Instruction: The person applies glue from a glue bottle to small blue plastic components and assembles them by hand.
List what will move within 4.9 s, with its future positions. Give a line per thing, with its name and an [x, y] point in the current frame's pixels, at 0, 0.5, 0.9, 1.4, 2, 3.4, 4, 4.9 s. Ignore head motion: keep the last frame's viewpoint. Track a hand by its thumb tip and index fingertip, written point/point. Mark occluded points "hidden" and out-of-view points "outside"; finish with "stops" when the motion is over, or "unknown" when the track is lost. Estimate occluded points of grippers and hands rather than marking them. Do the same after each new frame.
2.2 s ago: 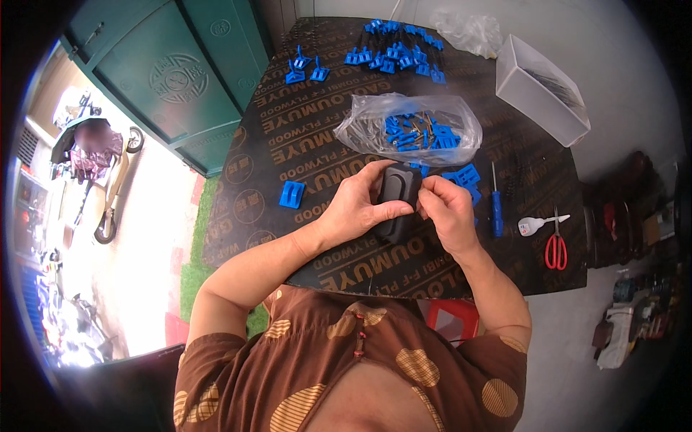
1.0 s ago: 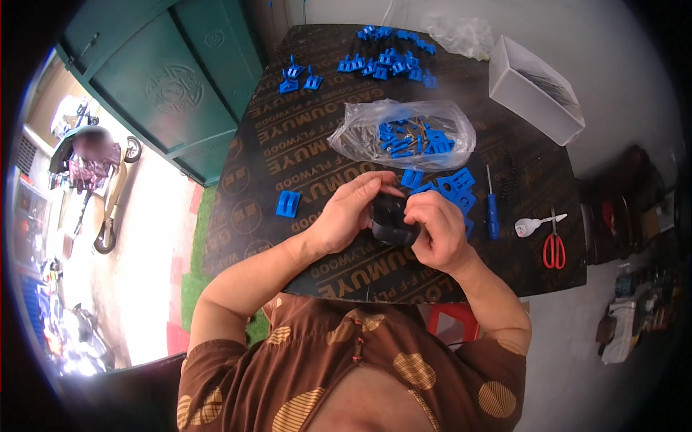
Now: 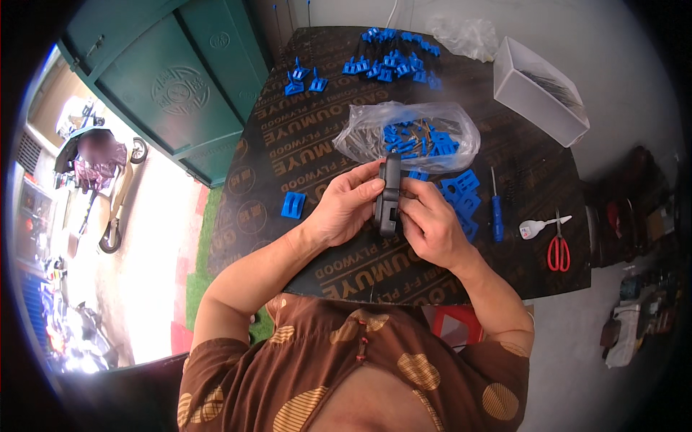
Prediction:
black plastic case: [389, 195] [380, 185] [382, 183] [379, 184] [379, 186] [383, 188] [395, 196] [397, 204]
left hand: [377, 179]/[391, 163] [364, 166]/[381, 158] [366, 167]/[382, 162] [377, 177]/[379, 161] [384, 188]/[367, 152] [375, 182]/[372, 159] [392, 200]/[390, 165] [400, 222]/[402, 178]
right hand: [408, 213]/[399, 199] [404, 220]/[403, 206] [397, 222]/[402, 216] [399, 223]/[398, 213] [402, 219]/[402, 224] [397, 220]/[400, 221] [406, 213]/[408, 217] [426, 201]/[422, 194]

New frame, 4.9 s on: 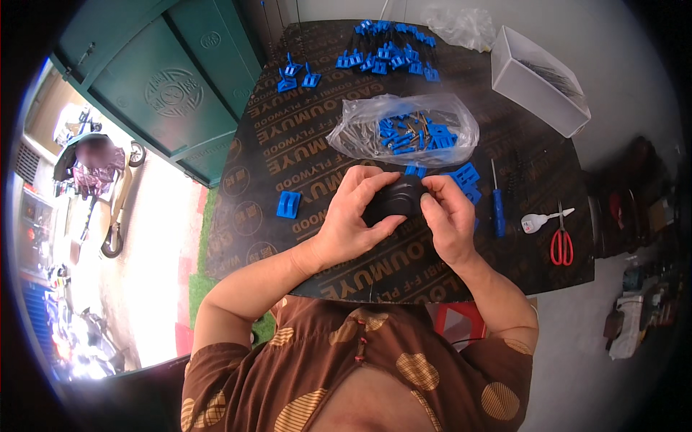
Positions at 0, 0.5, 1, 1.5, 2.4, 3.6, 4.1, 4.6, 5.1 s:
black plastic case: [394, 201] [403, 175] [395, 166] [385, 181] [394, 207] [393, 226] [634, 185] [583, 191] [570, 176]
left hand: [398, 220]/[398, 174] [380, 200]/[366, 148] [363, 176]/[371, 164] [365, 170]/[389, 163] [378, 185]/[406, 179] [378, 191]/[405, 188] [386, 204]/[400, 200] stops
right hand: [423, 197]/[420, 190] [418, 202]/[425, 190] [414, 209]/[406, 203] [396, 229]/[390, 210] [420, 204]/[409, 192] [424, 204]/[418, 194] [628, 196]/[632, 189] [587, 195]/[585, 195] [585, 202]/[582, 201]

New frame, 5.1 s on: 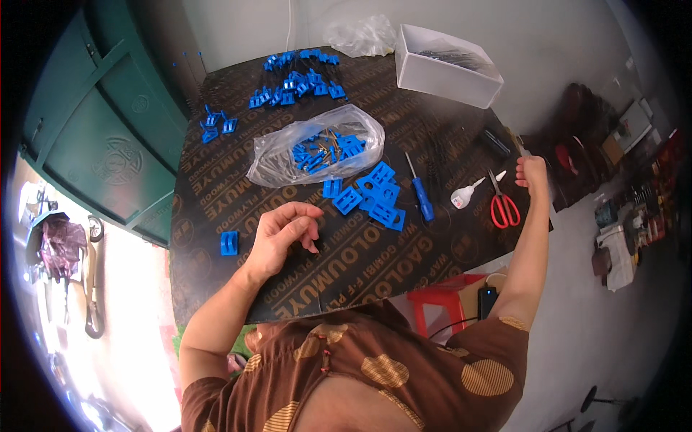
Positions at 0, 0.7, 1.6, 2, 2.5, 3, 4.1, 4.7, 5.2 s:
white glue bottle: [463, 195] [463, 195] [470, 186] [470, 176] stops
left hand: [307, 219]/[319, 215] [308, 221]/[320, 216] [313, 224]/[325, 219] [317, 227]/[329, 222] [324, 232]/[334, 226] [339, 253]/[344, 240] [311, 221]/[309, 213] [317, 237]/[316, 230] [271, 218]/[270, 212]
right hand: [521, 161]/[519, 162] [499, 173]/[504, 169] [468, 189]/[476, 188] [467, 177]/[476, 178] [483, 193]/[498, 180] [377, 165]/[393, 178] [373, 178]/[374, 173] [344, 145]/[347, 144] [335, 138]/[340, 136]

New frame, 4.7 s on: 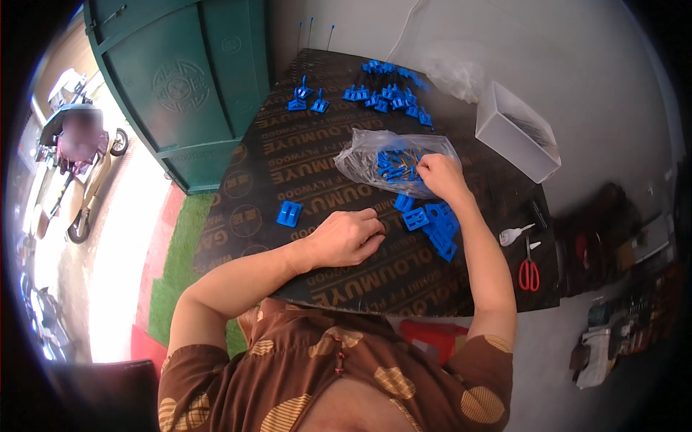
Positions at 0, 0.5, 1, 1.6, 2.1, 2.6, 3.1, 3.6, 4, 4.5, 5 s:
blue slotted plastic base: [289, 214] [290, 212] [291, 211] [353, 227] [351, 229] [351, 229] [343, 227] [349, 230] [353, 231] [359, 233] [358, 231]
small blue plastic lever: hidden hidden [408, 182] [381, 207] [391, 211] [387, 209] [369, 221] [387, 209] [380, 223] stops
left hand: [378, 240]/[379, 233] [348, 206]/[349, 200] [296, 219]/[280, 204] [351, 238]/[347, 218] [349, 242]/[348, 219] [351, 240]/[349, 219] [361, 230]/[359, 226] [349, 222]/[344, 214] [344, 244]/[345, 221] [348, 242]/[352, 223] [349, 241]/[349, 225]
right hand: [419, 168]/[421, 169] [413, 159]/[417, 159] [408, 189]/[408, 185] [392, 208]/[384, 206] [398, 210]/[392, 207] [398, 205]/[391, 207] [379, 224]/[373, 225] [384, 219]/[380, 209] stops

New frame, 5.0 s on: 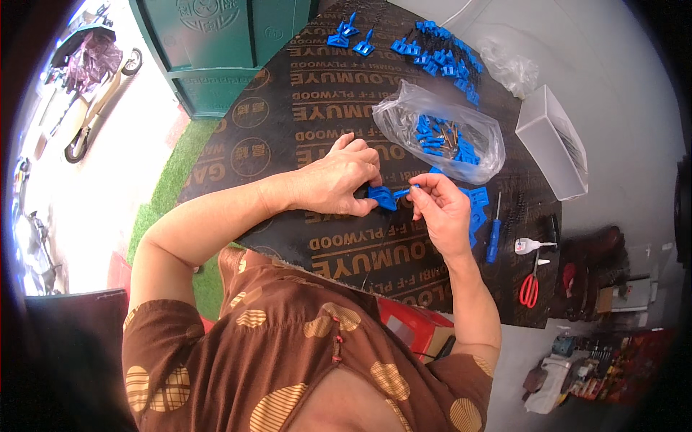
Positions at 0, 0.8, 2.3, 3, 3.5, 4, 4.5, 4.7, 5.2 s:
small blue plastic lever: [403, 192] hidden [408, 192] [400, 198] [399, 199] [395, 202] [395, 201] [394, 201] [387, 201]
left hand: [366, 206]/[370, 188] [376, 187]/[372, 182] [370, 214]/[382, 195] [374, 216]/[383, 195] [375, 219]/[382, 197] [375, 218]/[379, 197] [373, 216]/[380, 196] [374, 218]/[378, 197] [371, 214]/[383, 191]

